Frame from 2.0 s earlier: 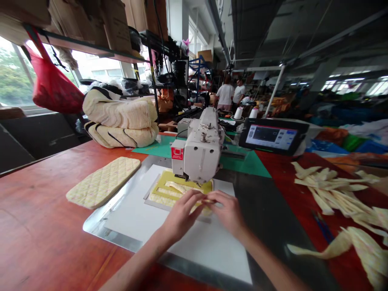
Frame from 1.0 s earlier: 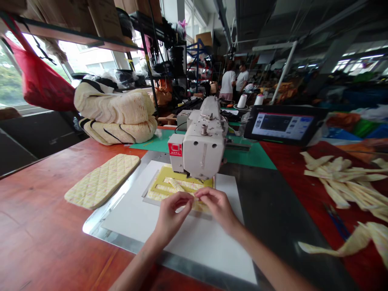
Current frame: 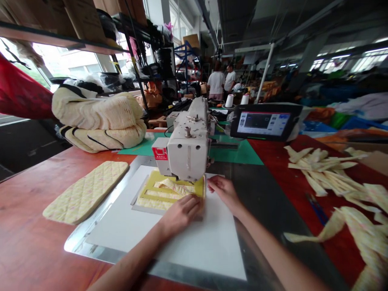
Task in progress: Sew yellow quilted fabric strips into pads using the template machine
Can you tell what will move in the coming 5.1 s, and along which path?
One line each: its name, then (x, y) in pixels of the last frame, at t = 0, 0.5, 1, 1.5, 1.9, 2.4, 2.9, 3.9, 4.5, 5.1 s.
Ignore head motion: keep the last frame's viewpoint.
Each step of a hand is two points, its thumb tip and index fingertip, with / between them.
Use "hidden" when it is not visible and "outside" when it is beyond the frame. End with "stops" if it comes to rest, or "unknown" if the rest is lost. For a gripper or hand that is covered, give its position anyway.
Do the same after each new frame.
yellow fabric strip: (176, 187) (174, 188) (175, 187) (174, 189) (173, 183) (173, 182) (173, 181) (171, 182) (170, 179) (173, 183)
left hand: (200, 213)/(205, 209) (189, 201)/(191, 200) (191, 199)/(190, 202) (203, 211)/(206, 208) (194, 198)/(193, 199) (194, 198)/(194, 193) (187, 192)/(194, 192) (187, 196)/(190, 191) (184, 189)/(186, 187) (189, 196)/(192, 195)
right hand: (206, 183)/(207, 185) (192, 198)/(190, 197) (191, 198)/(190, 197) (205, 196)/(205, 186) (204, 191)/(206, 185) (203, 190)/(204, 187) (200, 196)/(195, 194) (204, 194)/(196, 191) (199, 196)/(194, 196) (203, 199)/(202, 202)

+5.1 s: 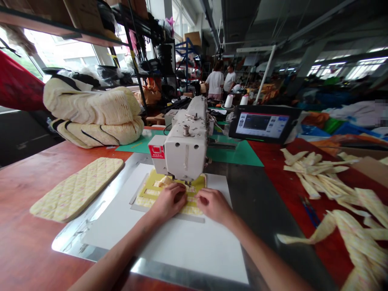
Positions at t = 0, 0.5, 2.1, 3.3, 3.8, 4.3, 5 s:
yellow fabric strip: (170, 182) (175, 185) (291, 205) hidden hidden hidden hidden
yellow quilted pad: (79, 188) (79, 188) (79, 188) hidden (138, 250) (203, 249) (209, 203)
left hand: (185, 196)/(188, 194) (165, 216)/(162, 239) (226, 259)/(212, 212) unknown
right hand: (199, 199)/(198, 201) (218, 198)/(215, 197) (279, 201)/(286, 209) unknown

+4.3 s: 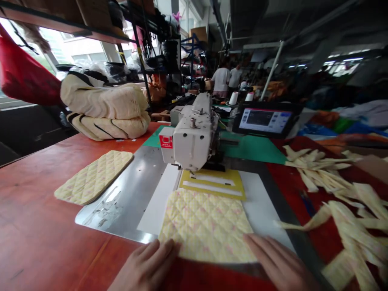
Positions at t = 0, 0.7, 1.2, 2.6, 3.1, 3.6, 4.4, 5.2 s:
yellow quilted pad: (206, 226) (212, 191) stops
yellow fabric strip: (313, 222) (313, 222) (313, 222) (316, 248) (339, 178) (215, 249) (216, 260) (226, 247)
left hand: (174, 256)/(185, 237) (187, 200)/(192, 198) (183, 203)/(186, 200) (186, 206)/(186, 201) (195, 213)/(199, 211) (211, 210)/(209, 210) (210, 214)/(208, 215) (206, 211)/(204, 212)
right hand: (269, 254)/(244, 237) (249, 207)/(240, 203) (249, 209)/(240, 201) (308, 223)/(307, 224) (324, 189)/(322, 189) (205, 230)/(208, 225) (214, 214)/(214, 215) (215, 202)/(214, 202)

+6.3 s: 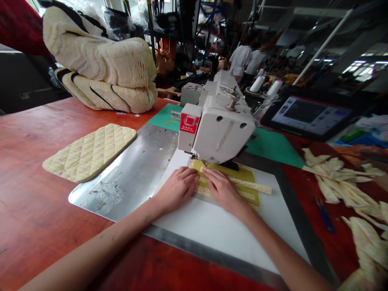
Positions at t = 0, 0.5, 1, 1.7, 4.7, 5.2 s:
yellow fabric strip: (238, 180) (241, 182) (242, 181) (240, 183) (196, 169) (198, 170)
right hand: (210, 180)/(201, 170) (212, 181)/(203, 172) (218, 180)/(210, 175) (218, 179)/(209, 173) (224, 187)/(219, 184) (225, 185)/(217, 181)

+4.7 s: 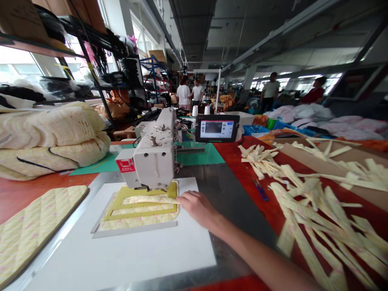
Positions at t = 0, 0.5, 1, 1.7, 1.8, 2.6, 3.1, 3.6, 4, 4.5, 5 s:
yellow fabric strip: (155, 199) (150, 200) (147, 201) (135, 203) (133, 204) (136, 203) (140, 199) (141, 194) (143, 193) (141, 195) (139, 197)
right hand: (183, 204)/(179, 204) (175, 202)/(172, 202) (160, 197)/(162, 193) (153, 207)/(154, 204) (153, 207)/(155, 206) (156, 204)/(159, 204) (186, 185)/(187, 183) (182, 185)/(181, 186) (176, 195)/(174, 197) (174, 200)/(169, 201) (175, 203)/(168, 201)

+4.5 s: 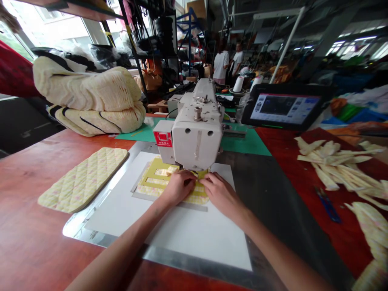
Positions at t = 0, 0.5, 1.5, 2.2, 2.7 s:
left hand: (192, 180)/(199, 181) (189, 182)/(198, 182) (191, 186)/(195, 181) (184, 189)/(190, 184) (187, 194)/(190, 203)
right hand: (206, 185)/(200, 184) (206, 188)/(199, 184) (212, 185)/(202, 177) (208, 189)/(199, 183) (216, 192)/(208, 186)

